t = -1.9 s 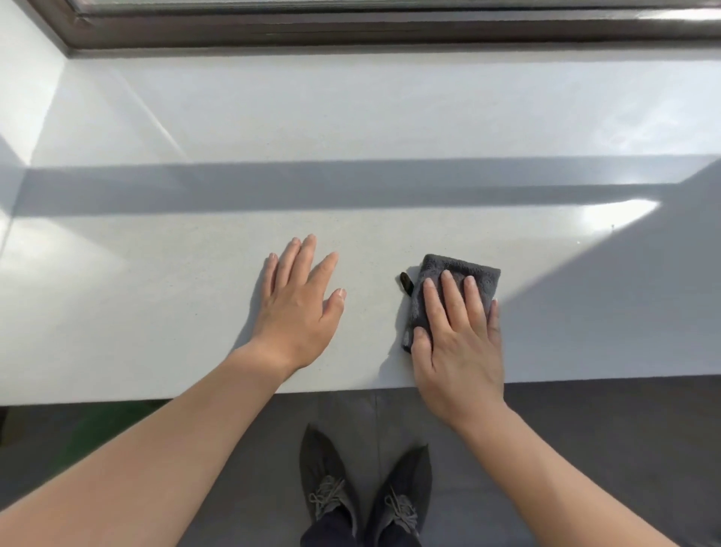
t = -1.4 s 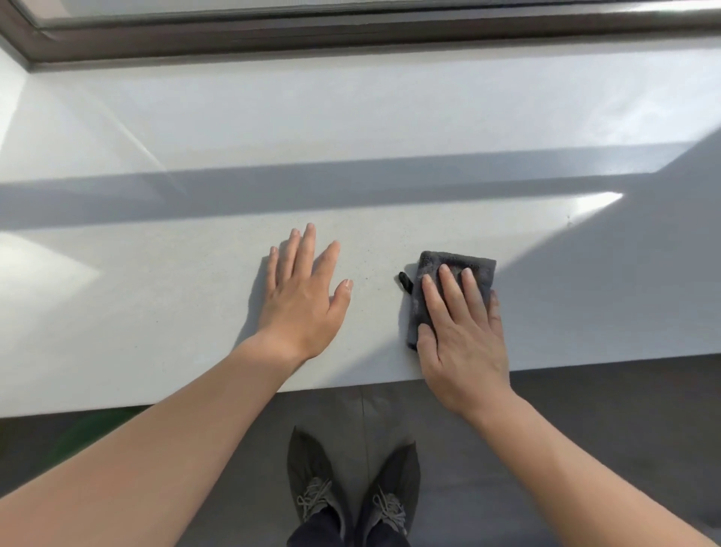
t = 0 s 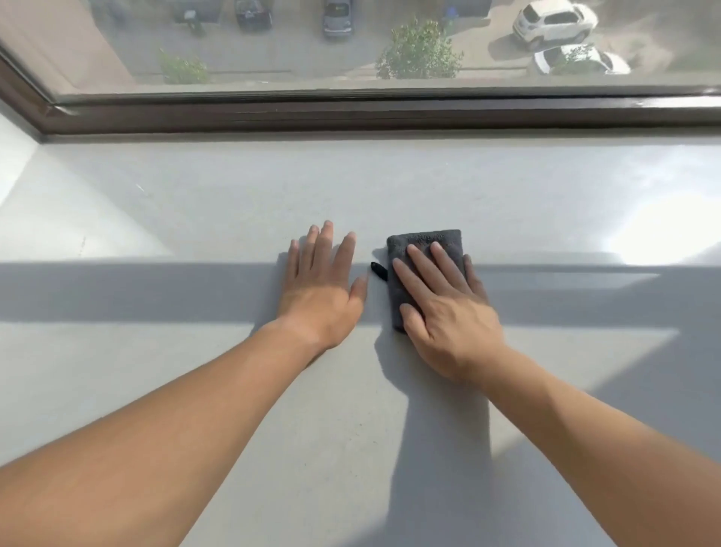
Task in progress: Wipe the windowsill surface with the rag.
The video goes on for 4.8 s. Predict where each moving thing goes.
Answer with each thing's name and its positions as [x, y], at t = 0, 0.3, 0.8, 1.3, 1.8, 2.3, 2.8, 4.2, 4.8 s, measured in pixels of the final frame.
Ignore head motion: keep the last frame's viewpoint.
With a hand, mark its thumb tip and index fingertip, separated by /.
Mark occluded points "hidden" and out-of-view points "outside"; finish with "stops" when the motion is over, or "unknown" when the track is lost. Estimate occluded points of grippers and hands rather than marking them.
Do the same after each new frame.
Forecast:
dark gray folded rag: [428, 280] [498, 200] [441, 160] [432, 164] [480, 171] [498, 181] [533, 192] [593, 274] [572, 366]
left hand: [359, 271]/[348, 227] [370, 225]/[361, 185] [383, 217]/[372, 173] [391, 218]/[382, 175] [406, 216]/[394, 173] [439, 216]/[434, 177] [482, 229]/[459, 193] [476, 264]/[459, 234] [489, 334]/[465, 303]
right hand: [408, 305]/[401, 259] [472, 210]/[480, 177] [420, 170]/[426, 139] [415, 179]/[412, 146] [464, 184]/[460, 153] [488, 196]/[477, 163] [527, 211]/[509, 177] [575, 295]/[563, 252] [552, 398]/[543, 339]

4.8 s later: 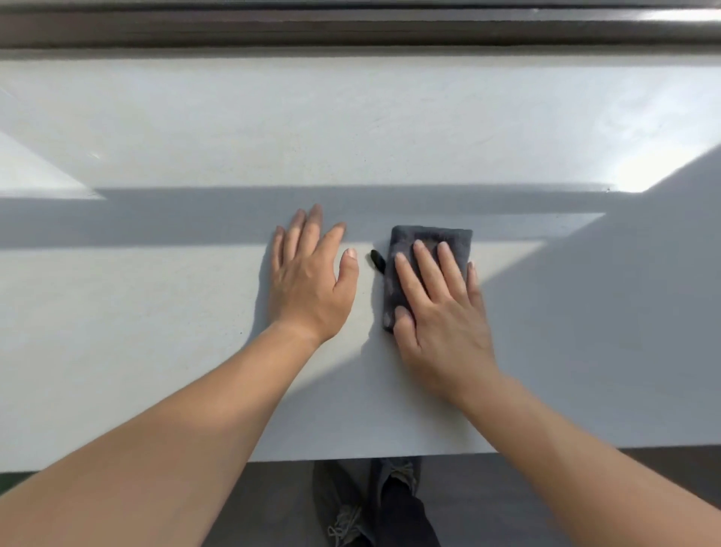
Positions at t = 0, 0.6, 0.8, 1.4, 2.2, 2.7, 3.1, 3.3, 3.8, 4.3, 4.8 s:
dark gray folded rag: [427, 280] [443, 363] [473, 362] [481, 407] [574, 250] [527, 215] [541, 162] [509, 178] [533, 96] [535, 64] [557, 63]
left hand: [346, 250]/[339, 225] [337, 267]/[340, 237] [345, 304]/[347, 271] [401, 290]/[395, 259] [438, 262]/[421, 218] [439, 262]/[422, 218] [439, 215]/[414, 185] [437, 156]/[423, 122] stops
right hand: [405, 309]/[406, 257] [428, 396]/[426, 339] [441, 389]/[453, 332] [465, 447]/[454, 384] [541, 265]/[543, 221] [503, 235]/[498, 193] [511, 175]/[513, 138] [503, 196]/[483, 163] [516, 108]/[511, 76] [515, 72]/[518, 42] [533, 73]/[540, 43]

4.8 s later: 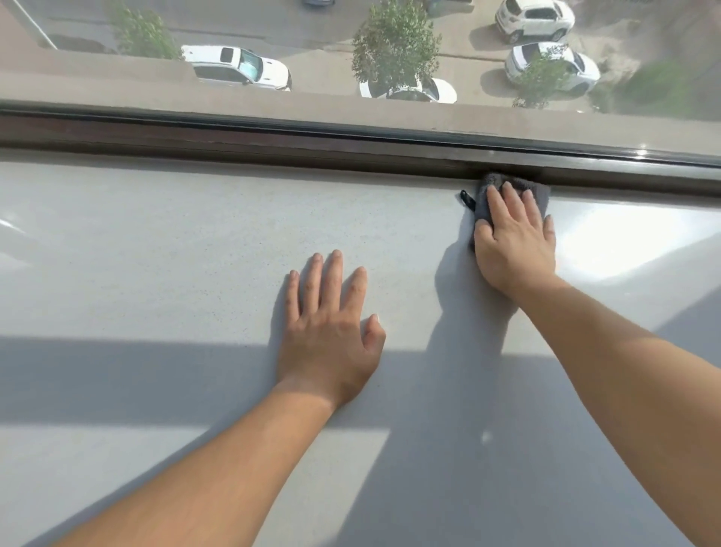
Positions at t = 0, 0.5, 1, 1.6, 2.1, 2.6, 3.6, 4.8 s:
dark gray folded rag: [510, 214] [508, 249] [505, 317] [549, 327] [583, 393] [576, 493] outside [681, 428]
left hand: [368, 317]/[355, 269] [370, 316]/[358, 268] [401, 342]/[384, 307] [438, 397]/[417, 345] [433, 399]/[423, 342] [433, 522]/[426, 454] [453, 545]/[428, 460] [524, 422]/[498, 370]
right hand: [485, 222]/[494, 187] [481, 260]/[487, 218] [487, 343]/[473, 293] [531, 349]/[519, 300] [555, 416]/[554, 357] [542, 519]/[547, 445] outside [655, 446]/[648, 385]

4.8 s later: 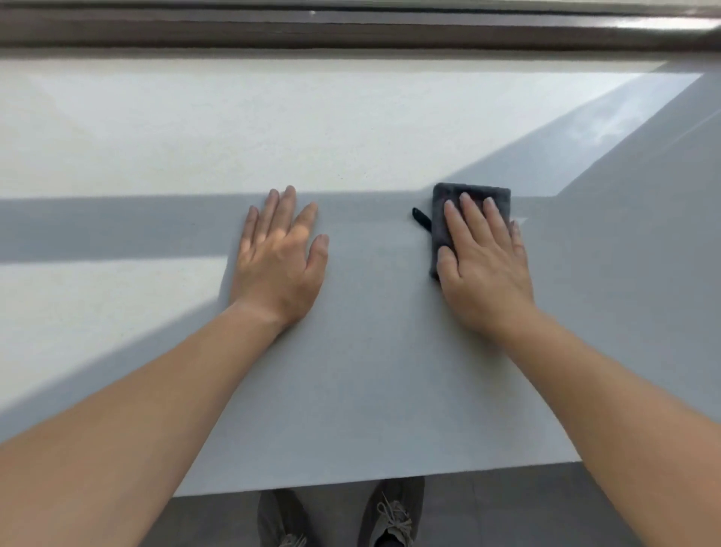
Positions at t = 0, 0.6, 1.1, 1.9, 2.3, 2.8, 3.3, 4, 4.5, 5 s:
dark gray folded rag: [470, 232] [429, 178] [449, 156] [471, 73] [436, 77] [492, 84] [518, 99] [479, 239] [487, 280] [503, 339]
left hand: [318, 234]/[307, 199] [323, 235]/[308, 193] [327, 235]/[313, 200] [343, 149]/[331, 109] [341, 148]/[329, 108] [334, 140]/[327, 108] [395, 182]/[380, 152] [400, 194]/[384, 160] [398, 195]/[378, 158] [423, 335]/[401, 283]
right hand: [444, 249]/[449, 203] [396, 195]/[407, 152] [418, 173]/[425, 132] [450, 82]/[463, 52] [422, 90]/[420, 55] [473, 98]/[473, 66] [498, 113]/[500, 79] [469, 277]/[450, 232] [487, 317]/[464, 268] [503, 378]/[482, 322]

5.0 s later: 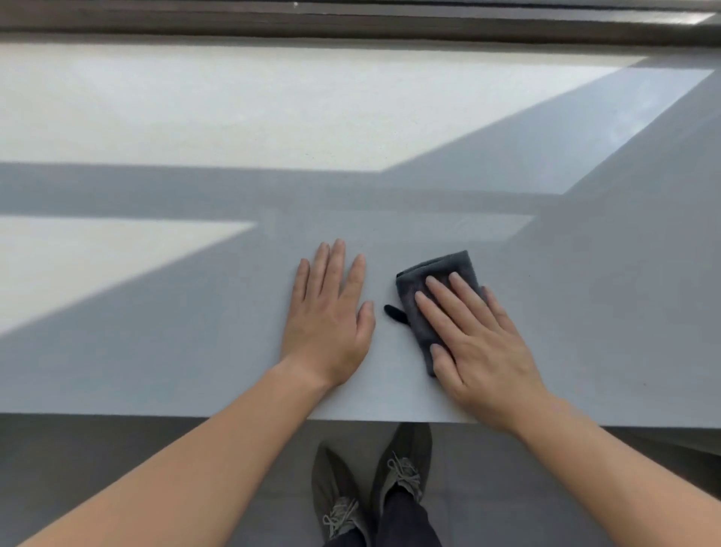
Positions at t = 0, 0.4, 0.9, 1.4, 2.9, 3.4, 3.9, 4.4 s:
dark gray folded rag: [443, 311] [418, 359] [475, 361] [504, 286] [566, 105] [555, 74] [579, 68] [574, 83]
left hand: [366, 301]/[355, 255] [371, 299]/[363, 255] [377, 299]/[360, 254] [438, 250]/[422, 216] [460, 147]/[446, 118] [469, 124]/[451, 94] stops
right hand: [438, 346]/[427, 295] [404, 397]/[400, 342] [462, 397]/[456, 341] [492, 312]/[484, 266] [546, 117]/[550, 85] [526, 83]/[537, 55] [551, 76]/[563, 51] [549, 95]/[555, 66]

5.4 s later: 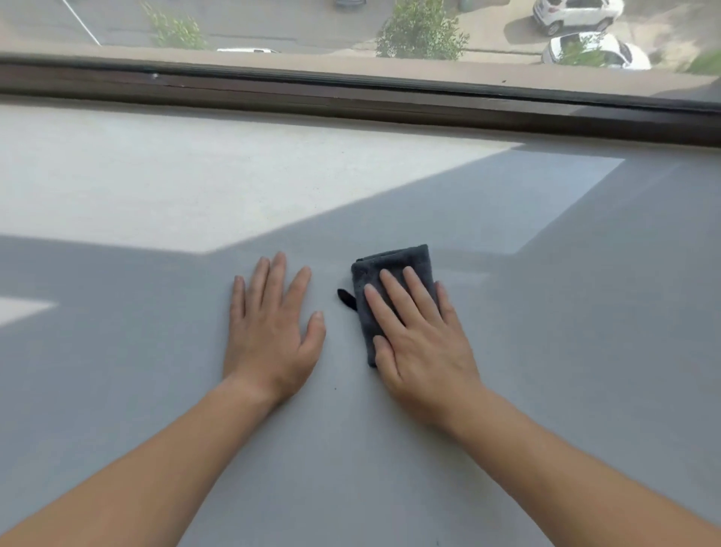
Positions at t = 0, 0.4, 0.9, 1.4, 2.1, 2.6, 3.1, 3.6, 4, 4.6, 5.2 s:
dark gray folded rag: [397, 303] [429, 305] [416, 371] [386, 472] [485, 508] [595, 471] [576, 375] [550, 312] [559, 274] [530, 192] [482, 176]
left hand: [316, 311]/[302, 265] [313, 310]/[302, 265] [317, 337]/[310, 287] [307, 426]/[308, 360] [307, 424]/[309, 359] [403, 399]/[399, 345] [413, 393]/[405, 331] [416, 395]/[405, 332] [414, 381]/[401, 336] [443, 231]/[427, 190] [441, 233]/[425, 195]
right hand: [380, 336]/[376, 287] [403, 330]/[410, 279] [389, 401]/[395, 342] [360, 512]/[368, 438] outside/[467, 470] [571, 502]/[571, 429] [545, 391]/[554, 337] [518, 330]/[522, 280] [539, 290]/[539, 247] [503, 199]/[512, 165] [470, 188]/[462, 157]

